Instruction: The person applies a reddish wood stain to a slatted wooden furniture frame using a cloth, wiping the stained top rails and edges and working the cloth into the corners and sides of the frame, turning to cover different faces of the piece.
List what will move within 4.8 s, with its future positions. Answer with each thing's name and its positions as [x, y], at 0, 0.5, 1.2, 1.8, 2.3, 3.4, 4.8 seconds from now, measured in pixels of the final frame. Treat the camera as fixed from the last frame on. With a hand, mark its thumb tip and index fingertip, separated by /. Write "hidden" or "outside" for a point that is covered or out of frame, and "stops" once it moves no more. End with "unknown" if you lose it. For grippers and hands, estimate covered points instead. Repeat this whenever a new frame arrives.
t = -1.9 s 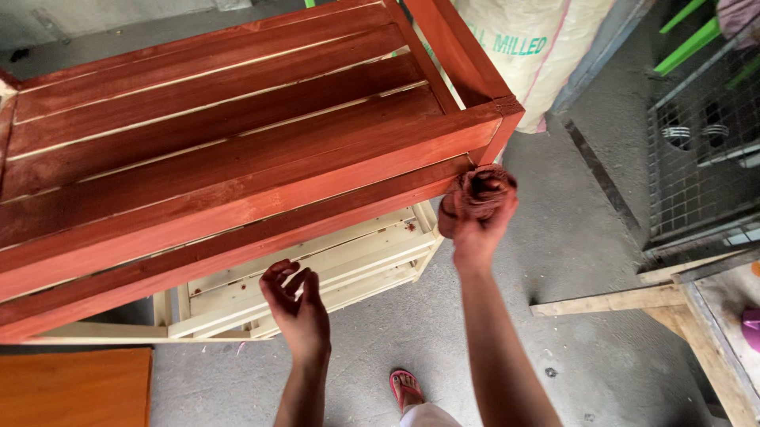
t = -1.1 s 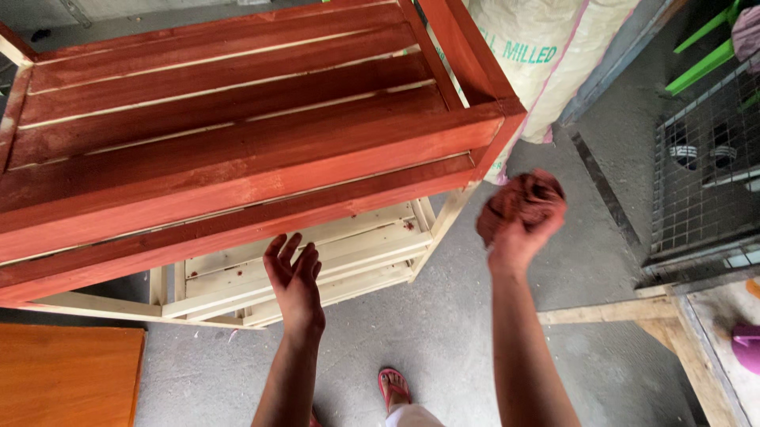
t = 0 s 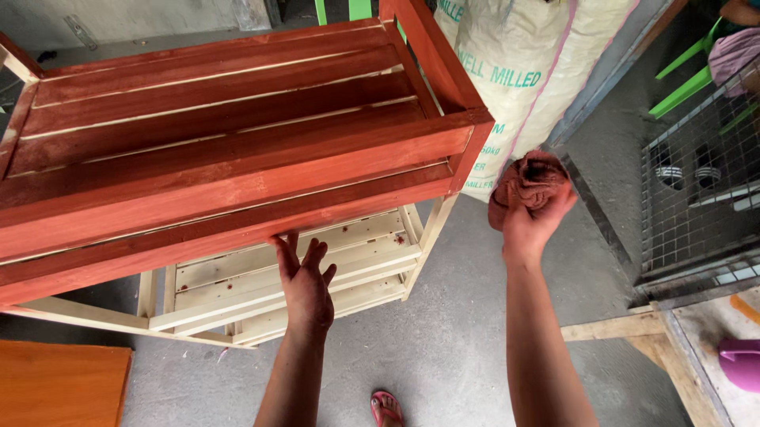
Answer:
red-stained cloth: [526, 187] [455, 211] [477, 175] [343, 227] [136, 273] [443, 205] outside
left hand: [312, 242]/[270, 231] [306, 254]/[267, 239] [315, 254]/[274, 237] [214, 316]/[180, 303] [126, 365]/[93, 355] [265, 281]/[243, 263] [9, 422]/outside
right hand: [514, 181]/[553, 164] [445, 216]/[452, 205] [465, 198]/[482, 168] [308, 230]/[350, 217] [131, 297]/[124, 274] [427, 201]/[453, 192] outside

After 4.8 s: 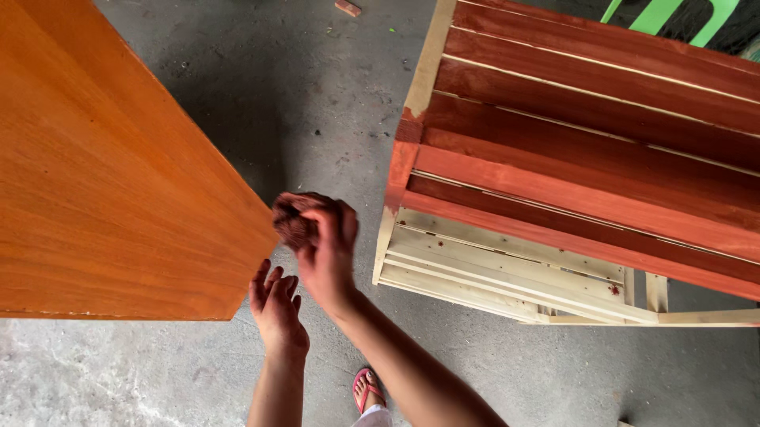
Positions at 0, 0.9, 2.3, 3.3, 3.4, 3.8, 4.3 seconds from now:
red-stained cloth: [302, 219] [383, 193] [378, 218] [375, 213] [376, 226] [376, 261] [399, 212]
left hand: [285, 279]/[267, 261] [311, 272]/[296, 251] [329, 279]/[316, 259] [319, 279]/[307, 259] [323, 278]/[312, 257] [322, 269]/[312, 251] [355, 268]/[347, 247]
right hand: [307, 237]/[306, 211] [381, 212]/[388, 192] [382, 234]/[383, 221] [382, 227]/[377, 219] [375, 234]/[370, 228] [383, 266]/[382, 257] [404, 226]/[405, 210]

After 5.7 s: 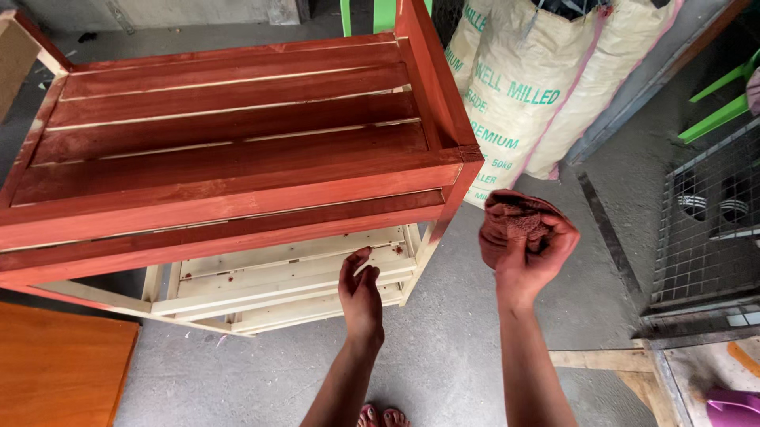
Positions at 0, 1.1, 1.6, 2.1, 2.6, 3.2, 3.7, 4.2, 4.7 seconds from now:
red-stained cloth: [517, 227] [452, 235] [466, 169] [389, 136] [245, 159] outside outside [125, 176] [360, 148]
left hand: [372, 270]/[367, 251] [386, 224]/[368, 205] [354, 161]/[319, 129] [190, 322]/[154, 299] [88, 378]/[47, 360] outside [15, 372]/outside [73, 350]/[35, 327] [229, 243]/[204, 210]
right hand: [520, 225]/[543, 219] [452, 235]/[448, 214] [467, 155]/[469, 135] [386, 142]/[395, 135] [239, 169]/[242, 169] outside outside [131, 201]/[99, 165] [372, 178]/[351, 144]

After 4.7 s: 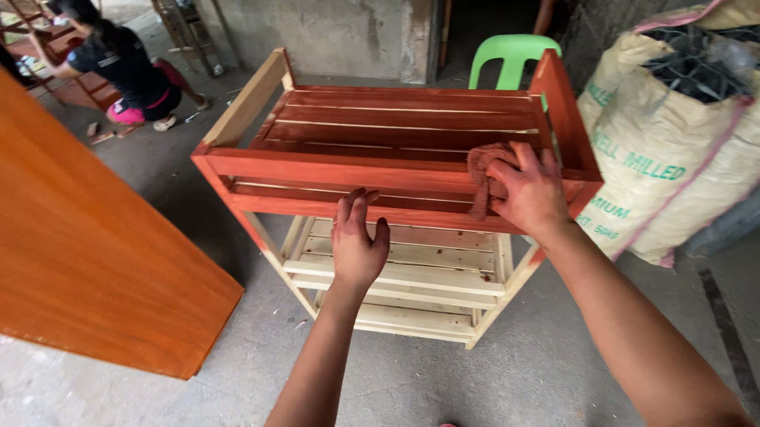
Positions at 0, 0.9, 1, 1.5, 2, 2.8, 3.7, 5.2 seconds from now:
red-stained cloth: [494, 174] [573, 218] [554, 213] [542, 220] [522, 335] outside outside outside
slatted wooden shelf rack, partly stained red: [404, 148] [406, 148] [404, 143] [399, 166] [385, 242] [375, 338] outside outside
left hand: [381, 222]/[373, 192] [452, 187]/[445, 164] [449, 184]/[443, 161] [447, 229]/[440, 196] [467, 371]/[457, 325] outside outside outside
right hand: [497, 202]/[489, 169] [568, 230]/[582, 208] [548, 225]/[562, 204] [529, 232]/[548, 214] [514, 349]/[524, 331] outside outside outside

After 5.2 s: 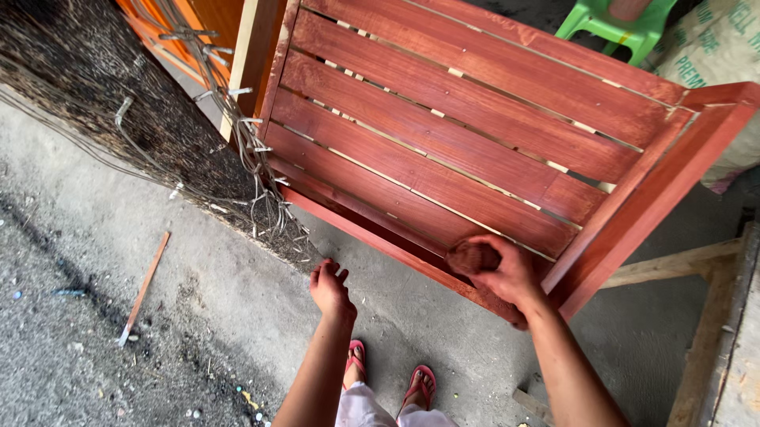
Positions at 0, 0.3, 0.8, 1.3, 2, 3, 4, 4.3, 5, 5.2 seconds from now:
red-stained cloth: [475, 260] [417, 241] [308, 215] [456, 295] [431, 233] [309, 206] [246, 181] [245, 179] [241, 176] [236, 178]
left hand: [330, 265]/[330, 261] [319, 263]/[317, 257] [293, 265]/[290, 260] [325, 268]/[322, 261] [321, 259]/[322, 247] [296, 235]/[297, 222] [300, 256]/[302, 243] [298, 232]/[298, 216] [293, 222]/[285, 200] [305, 240]/[296, 208]
right hand: [470, 276]/[471, 242] [413, 251]/[410, 224] [310, 224]/[297, 202] [442, 312]/[444, 298] [434, 253]/[431, 209] [317, 217]/[300, 194] [266, 189]/[232, 170] [265, 182]/[237, 166] [256, 176]/[239, 165] [245, 187]/[227, 172]

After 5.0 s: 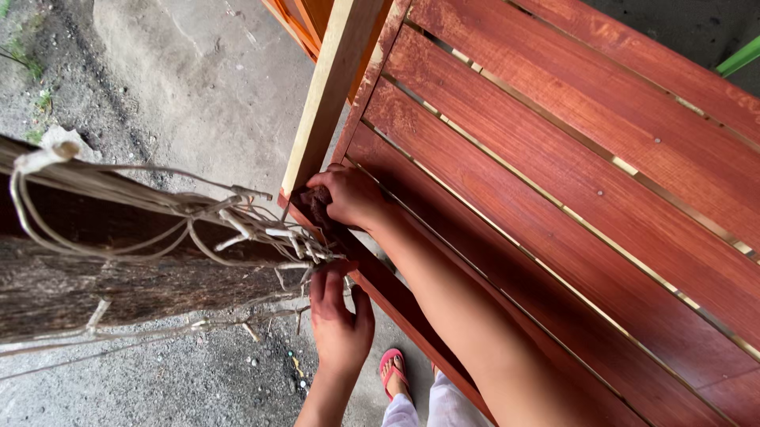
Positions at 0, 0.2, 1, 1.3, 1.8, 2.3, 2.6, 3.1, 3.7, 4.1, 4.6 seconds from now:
red-stained cloth: [313, 200] [306, 208] [331, 210] [388, 263] [329, 207] [424, 272] [521, 338] [626, 418] [572, 374] outside outside
left hand: [357, 291]/[352, 263] [367, 306]/[364, 266] [375, 304]/[364, 267] [373, 307]/[369, 282] [365, 328]/[366, 308] [386, 370]/[388, 353] [418, 405]/[423, 392] outside outside outside outside
right hand: [329, 203]/[314, 187] [314, 220]/[297, 200] [349, 215]/[316, 204] [395, 265]/[372, 257] [345, 216]/[314, 201] [424, 284]/[409, 271] [538, 344]/[498, 329] [637, 403]/[586, 390] [510, 397]/[511, 386] outside outside

